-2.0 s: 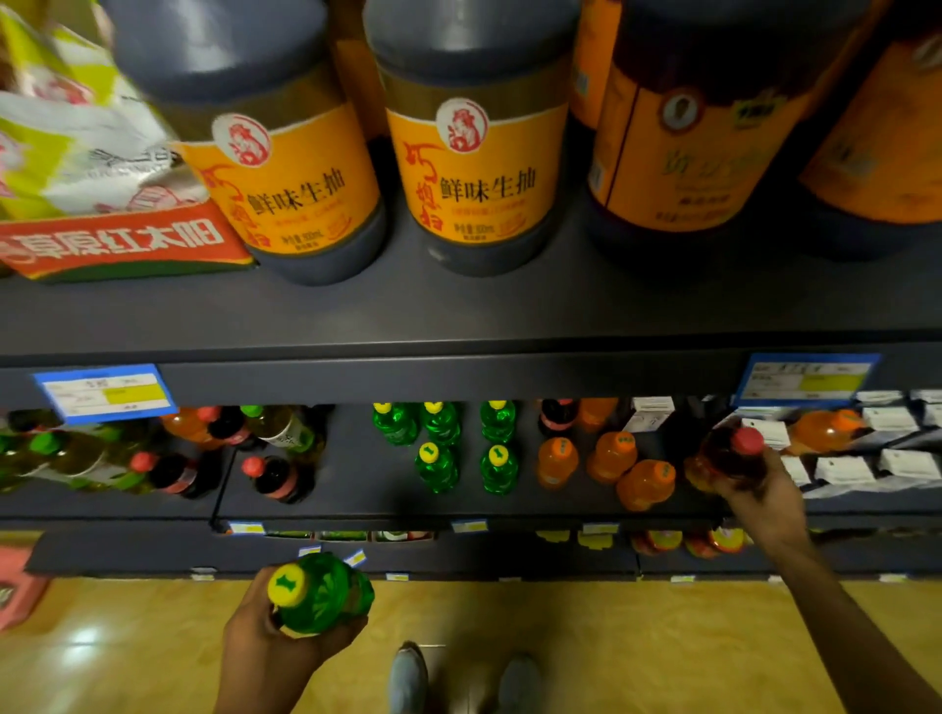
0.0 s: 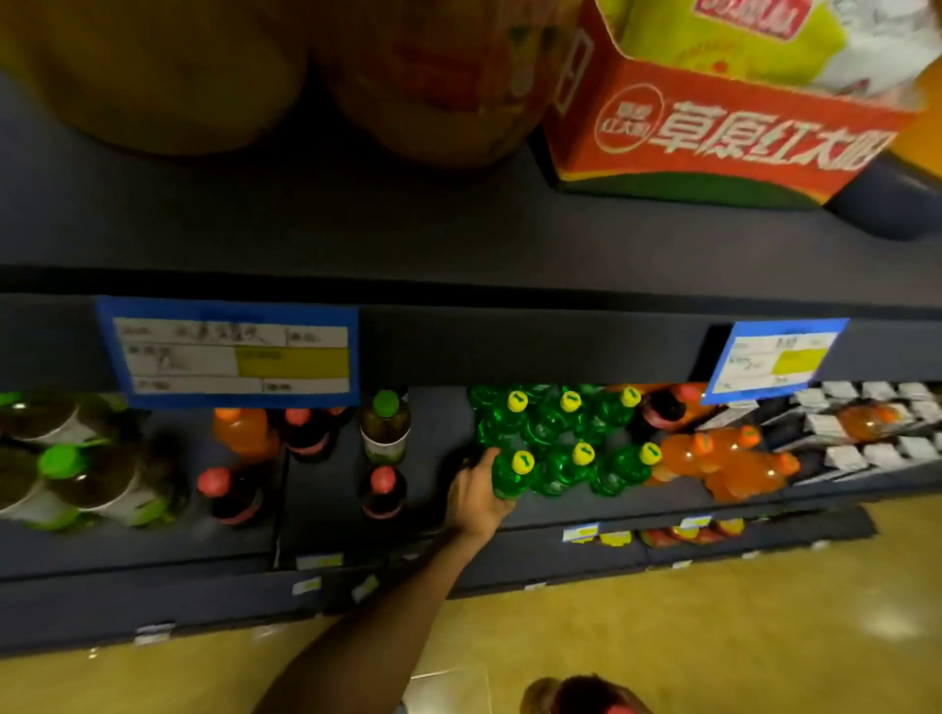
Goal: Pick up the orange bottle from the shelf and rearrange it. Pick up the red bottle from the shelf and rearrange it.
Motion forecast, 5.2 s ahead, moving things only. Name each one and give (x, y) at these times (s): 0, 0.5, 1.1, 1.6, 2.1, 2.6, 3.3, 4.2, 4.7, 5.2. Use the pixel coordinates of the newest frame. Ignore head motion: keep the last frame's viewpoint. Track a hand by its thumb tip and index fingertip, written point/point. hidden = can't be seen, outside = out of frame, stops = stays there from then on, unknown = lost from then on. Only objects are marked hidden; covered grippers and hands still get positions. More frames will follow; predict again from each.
green tea bottle with green cap: (118, 483) (118, 483) (118, 483) (118, 483) (100, 502) outside outside stops

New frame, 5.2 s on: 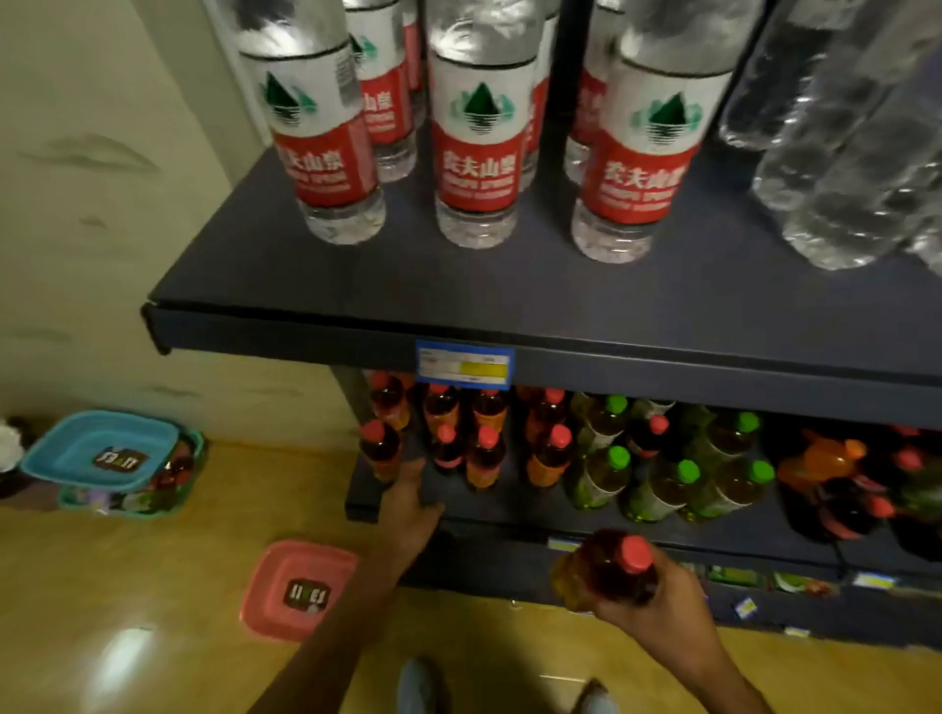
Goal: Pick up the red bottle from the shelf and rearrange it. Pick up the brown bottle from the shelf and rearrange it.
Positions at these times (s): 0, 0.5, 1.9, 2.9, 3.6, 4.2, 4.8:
brown iced tea bottle with red cap: (606, 570) (610, 603) (434, 455) (444, 457) stops
small cola bottle with red cap: (447, 449) (451, 443) (355, 570) (834, 621) outside outside outside
left hand: (438, 506)/(428, 466) (466, 458)/(445, 419) (383, 595)/(343, 545) (665, 589)/(668, 563) (735, 462)/(732, 443) (846, 554)/(843, 530) (792, 548)/(786, 529)
right hand: (580, 606)/(597, 546) (583, 649)/(600, 586) (420, 482)/(448, 440) (801, 680)/(826, 601) outside outside outside

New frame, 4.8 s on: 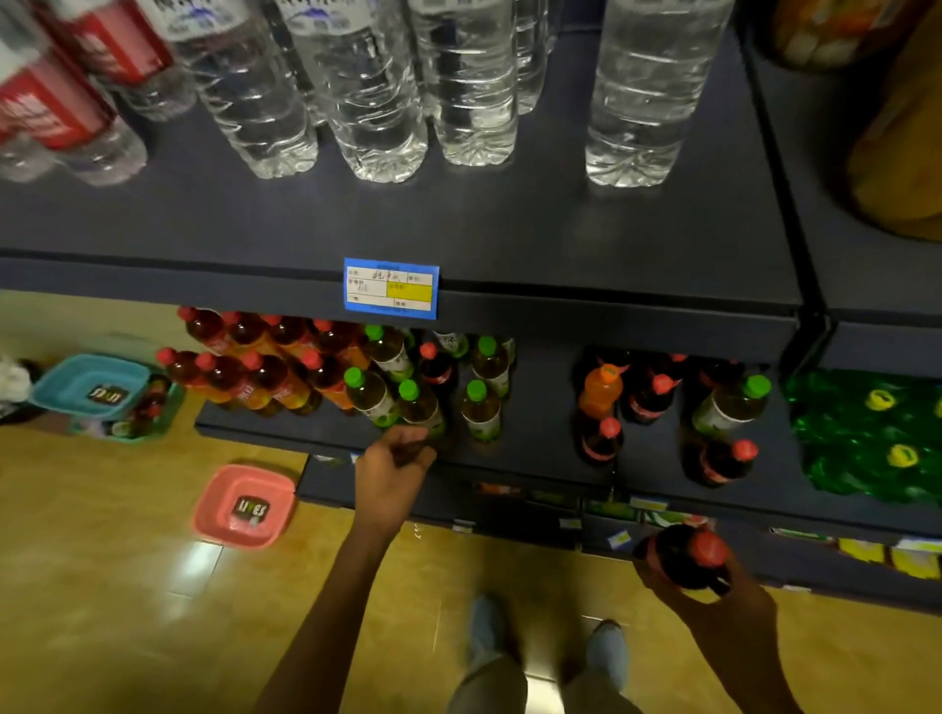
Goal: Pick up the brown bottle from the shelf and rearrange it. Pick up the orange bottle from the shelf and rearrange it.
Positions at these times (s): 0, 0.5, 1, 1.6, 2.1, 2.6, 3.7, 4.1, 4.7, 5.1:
small cola bottle with red cap: (683, 556) (699, 569) (713, 581) (721, 547) (738, 568) (718, 555) (774, 577) outside outside (927, 592)
small cola bottle with red cap: (436, 364) (436, 364) (438, 366) (433, 353) (449, 366) (509, 461) (622, 497) (684, 444) stops

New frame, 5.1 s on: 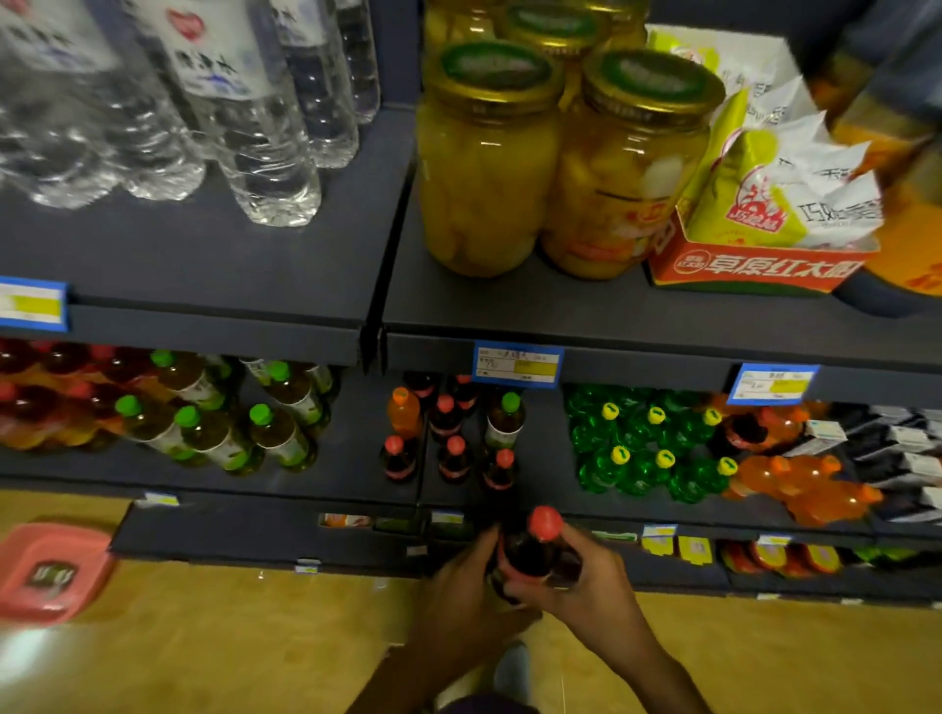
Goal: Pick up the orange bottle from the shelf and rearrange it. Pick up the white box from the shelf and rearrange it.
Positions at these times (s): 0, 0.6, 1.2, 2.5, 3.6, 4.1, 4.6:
small cola bottle with red cap: (530, 549) (427, 521) (441, 454) (500, 419) stops
green tea bottle with green cap: (505, 420) (508, 421) (579, 433) (658, 530) (476, 530) (236, 530) (127, 574)
left hand: (533, 607)/(509, 518) (452, 537)/(421, 488) (472, 470)/(441, 436) (505, 427)/(502, 406) (526, 566)/(497, 517) (230, 545)/(211, 496) (114, 588)/(81, 553)
right hand: (506, 593)/(522, 531) (485, 429)/(506, 414) (560, 457)/(590, 415) (635, 535)/(674, 503) (557, 548)/(550, 488) (367, 411)/(383, 419) (369, 416)/(387, 412)

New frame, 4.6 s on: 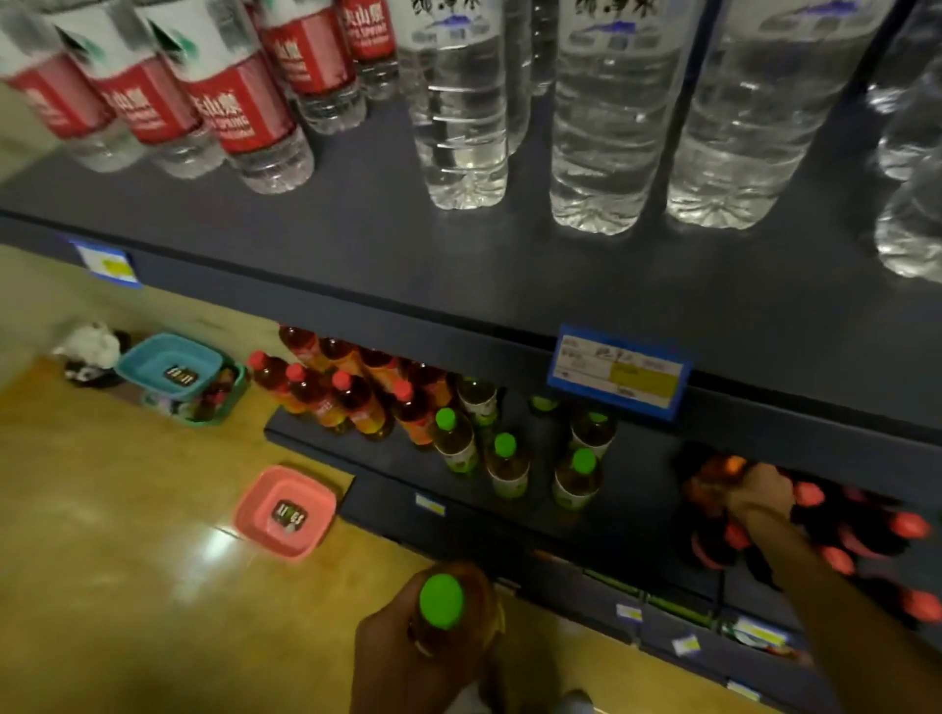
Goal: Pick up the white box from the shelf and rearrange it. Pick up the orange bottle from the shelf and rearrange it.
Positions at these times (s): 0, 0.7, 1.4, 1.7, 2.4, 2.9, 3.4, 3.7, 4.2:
green tea bottle with green cap: (452, 611) (490, 403) (530, 432) (528, 432) (525, 405) (525, 405) (525, 405) hidden hidden
orange soda bottle: (715, 481) (727, 517) (753, 573) (764, 605) (682, 622) (858, 703) outside outside outside
left hand: (490, 662)/(463, 609) (510, 433)/(476, 387) (538, 428)/(508, 418) (537, 429)/(510, 413) (691, 712)/(683, 581) outside outside outside outside
right hand: (701, 486)/(718, 484) (703, 556)/(743, 499) (729, 600)/(780, 544) (729, 627)/(791, 579) (655, 669)/(716, 596) outside outside outside outside

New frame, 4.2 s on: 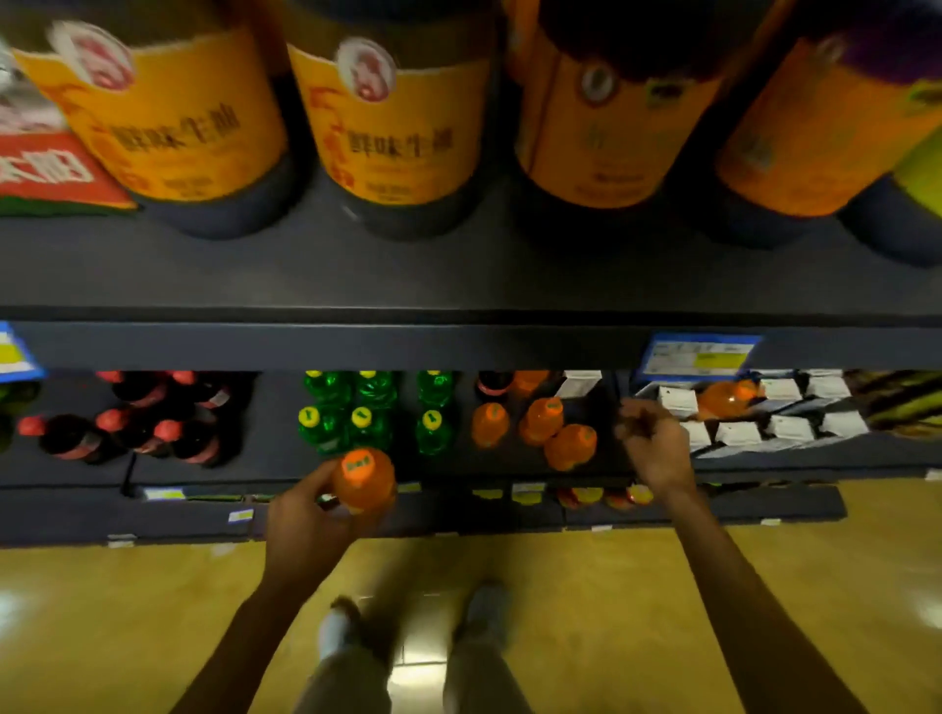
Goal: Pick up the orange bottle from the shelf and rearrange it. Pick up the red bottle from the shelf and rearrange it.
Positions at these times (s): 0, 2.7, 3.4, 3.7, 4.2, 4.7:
orange soda bottle: (364, 481) (588, 369) (590, 381) stops
small white drink carton: (577, 384) (880, 525) (764, 510) (778, 500) (803, 431) (777, 390)
orange soda bottle: (726, 399) (726, 399) (726, 399) (733, 398) (846, 384) outside
left hand: (388, 517)/(365, 469) (617, 398)/(592, 382) (774, 534)/(730, 498) (778, 520)/(755, 489) (792, 454)/(765, 419) (759, 393)/(748, 378)
right hand: (622, 435)/(621, 414) (846, 555)/(870, 523) (802, 447)/(794, 434) (724, 410)/(733, 394) (830, 391)/(851, 381) outside

